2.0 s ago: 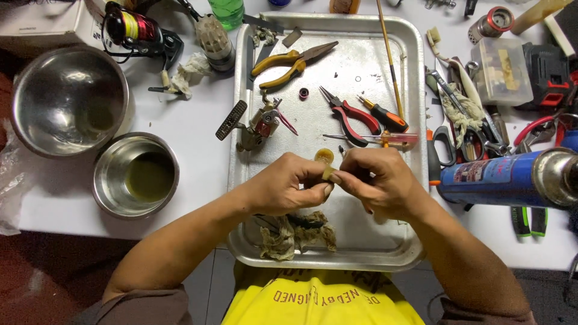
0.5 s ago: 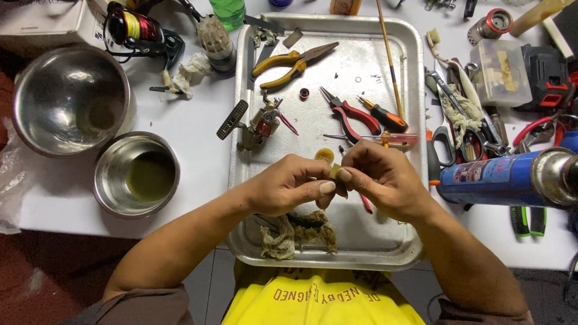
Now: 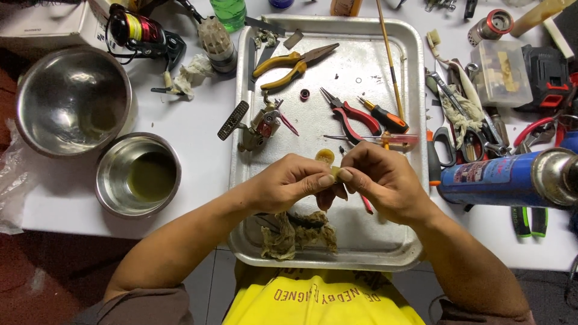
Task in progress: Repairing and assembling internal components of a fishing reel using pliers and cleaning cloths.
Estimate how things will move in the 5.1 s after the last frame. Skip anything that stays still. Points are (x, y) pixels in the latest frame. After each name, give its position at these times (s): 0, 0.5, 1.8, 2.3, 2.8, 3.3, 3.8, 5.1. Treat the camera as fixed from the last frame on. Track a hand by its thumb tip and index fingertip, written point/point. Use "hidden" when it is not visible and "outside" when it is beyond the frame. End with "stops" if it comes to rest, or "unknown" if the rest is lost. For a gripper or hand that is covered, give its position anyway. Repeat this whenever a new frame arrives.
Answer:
folded yellowish sandpaper piece: (336, 172) (338, 179) (343, 158) (341, 161) (340, 158) (338, 156) (338, 154) (335, 153)
left hand: (332, 176)/(338, 200) (335, 185)/(338, 200) (327, 162)/(340, 168) (330, 168)/(338, 181) (330, 167)/(337, 181) (332, 164)/(336, 181) (332, 162)/(338, 178) (338, 165)/(338, 185)
right hand: (340, 173)/(338, 177) (337, 178)/(337, 179) (342, 166)/(343, 163) (339, 167)/(339, 169) (340, 167)/(338, 169) (342, 165)/(338, 162) (342, 164)/(337, 159) (342, 156)/(336, 161)

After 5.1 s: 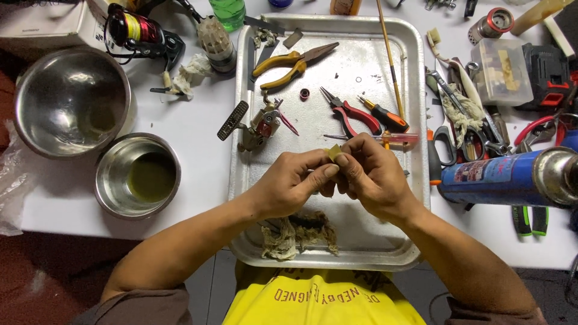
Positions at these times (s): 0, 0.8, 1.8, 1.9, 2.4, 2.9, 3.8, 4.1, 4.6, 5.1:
folded yellowish sandpaper piece: (334, 153) (337, 151) (336, 151) (338, 149) (336, 151) (335, 152) (335, 153) (351, 143) (335, 151) (337, 153)
left hand: (338, 165)/(337, 185) (334, 162)/(341, 176) (335, 163)/(340, 179) (335, 162)/(339, 179) (338, 163)/(341, 180) (335, 162)/(339, 179) (336, 163)/(340, 178) (329, 157)/(339, 172) (331, 163)/(341, 176) (333, 163)/(340, 177)
right hand: (342, 156)/(335, 161) (343, 157)/(343, 161) (343, 158)/(341, 162) (343, 158)/(340, 161) (343, 159)/(339, 163) (342, 159)/(340, 165) (343, 157)/(339, 163) (357, 145)/(354, 154) (337, 159)/(336, 165) (339, 160)/(341, 166)

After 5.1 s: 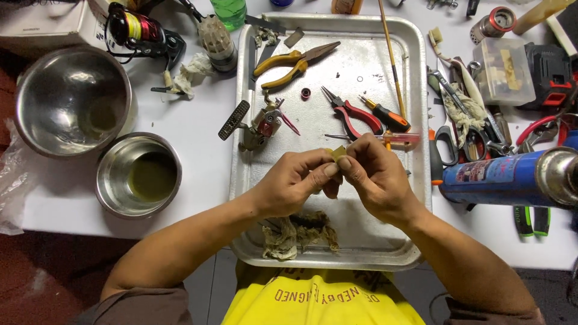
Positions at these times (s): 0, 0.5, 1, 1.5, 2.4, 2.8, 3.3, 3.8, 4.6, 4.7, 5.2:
small metal ring bushing: (341, 166) (343, 171) (344, 174) (346, 177) (339, 166) (336, 162) (335, 159) hidden hidden hidden hidden
folded yellowish sandpaper piece: (339, 153) (344, 147) (337, 154) (345, 146) (338, 153) (357, 144) (348, 152) (339, 162) (341, 173) (341, 174) (336, 178)
left hand: (335, 163)/(342, 177) (339, 170)/(342, 186) (338, 165)/(341, 182) (339, 173)/(342, 186) (336, 166)/(342, 180) (330, 162)/(339, 180) (330, 160)/(338, 181) (335, 174)/(335, 196) (332, 176)/(342, 187) (332, 178)/(339, 190) (337, 187)/(332, 196)
right hand: (341, 160)/(343, 166) (349, 151)/(349, 163) (340, 159)/(342, 170) (350, 150)/(349, 162) (342, 157)/(341, 166) (368, 142)/(364, 154) (357, 153)/(355, 165) (346, 162)/(346, 174) (343, 174)/(346, 186) (343, 175)/(346, 186) (341, 179)/(346, 188)

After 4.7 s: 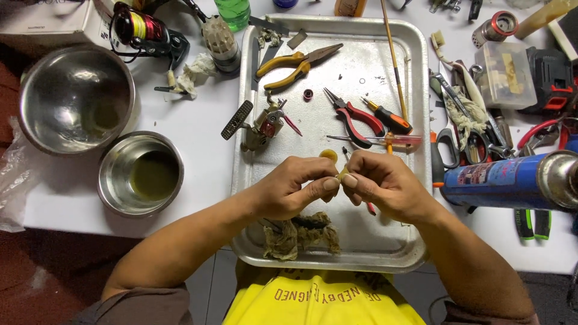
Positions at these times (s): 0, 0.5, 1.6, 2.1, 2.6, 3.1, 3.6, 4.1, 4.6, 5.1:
small metal ring bushing: hidden hidden hidden (336, 179) (337, 178) (336, 186) hidden hidden hidden (339, 166)
folded yellowish sandpaper piece: (342, 174) (338, 178) (338, 178) (346, 165) (344, 182) (350, 186) (341, 177) (340, 177) (341, 178) (350, 160)
left hand: (334, 178)/(341, 190) (338, 187)/(334, 197) (337, 191)/(335, 204) (333, 184)/(341, 195) (334, 181)/(344, 181) (336, 189)/(342, 182) (340, 184)/(347, 173) (338, 183)/(349, 174) (338, 183)/(348, 176) (337, 174)/(342, 174)
right hand: (345, 175)/(347, 187) (342, 179)/(348, 189) (344, 181)/(353, 191) (351, 169)/(349, 175) (344, 184)/(341, 176) (353, 186)/(352, 181) (344, 179)/(345, 180) (340, 181)/(345, 183) (340, 180)/(346, 183) (360, 154)/(357, 161)

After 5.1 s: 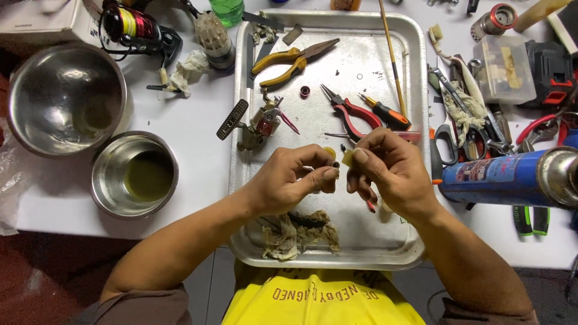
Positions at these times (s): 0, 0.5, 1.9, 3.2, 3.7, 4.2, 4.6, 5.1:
small metal ring bushing: (336, 164) (333, 166) (303, 144) (333, 167) stops
folded yellowish sandpaper piece: (348, 158) (339, 165) (327, 190) (327, 190) (327, 190) (327, 190) (327, 190) hidden
tiny grey sandpaper scrap: hidden hidden hidden (335, 161) (340, 160) (344, 160) (348, 159) (334, 164)
left hand: (334, 172)/(339, 172) (335, 171)/(341, 173) (304, 147)/(309, 156) (333, 171)/(338, 179) (329, 164)/(334, 172) (330, 164)/(335, 173) (328, 164)/(333, 173) (330, 169)/(335, 177)
right hand: (357, 152)/(354, 159) (341, 167)/(342, 169) (344, 167)/(346, 159) (343, 165)/(335, 165) (345, 163)/(328, 157) (348, 163)/(329, 158) (357, 160)/(348, 157) (342, 166)/(336, 165)

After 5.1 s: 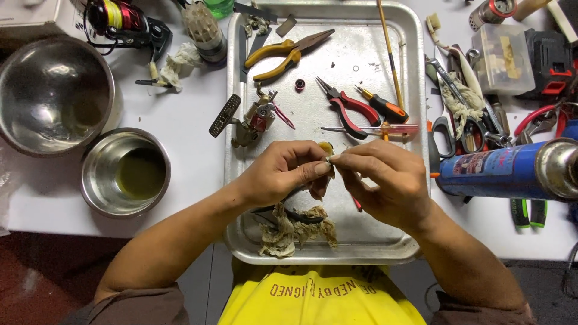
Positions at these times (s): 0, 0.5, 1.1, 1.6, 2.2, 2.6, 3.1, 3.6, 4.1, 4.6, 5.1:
small metal ring bushing: (329, 162) (332, 167) (331, 167) (331, 168) (335, 173) hidden hidden hidden hidden hidden (330, 175)
left hand: (327, 165)/(332, 173) (331, 170)/(339, 172) (331, 169)/(340, 173) (331, 168)/(339, 174) (332, 172)/(341, 178) (332, 169)/(338, 176) (333, 182)/(336, 186) (335, 192)/(337, 197) (335, 191)/(334, 196) (336, 190)/(337, 195) (331, 183)/(331, 190)
right hand: (339, 161)/(333, 161) (338, 168)/(334, 155) (339, 166)/(341, 165) (338, 162)/(339, 163) (341, 161)/(342, 163) (335, 165)/(339, 166) (334, 174)/(337, 178) (334, 182)/(339, 186) (332, 185)/(338, 190) (334, 182)/(338, 187) (347, 165)/(341, 171)

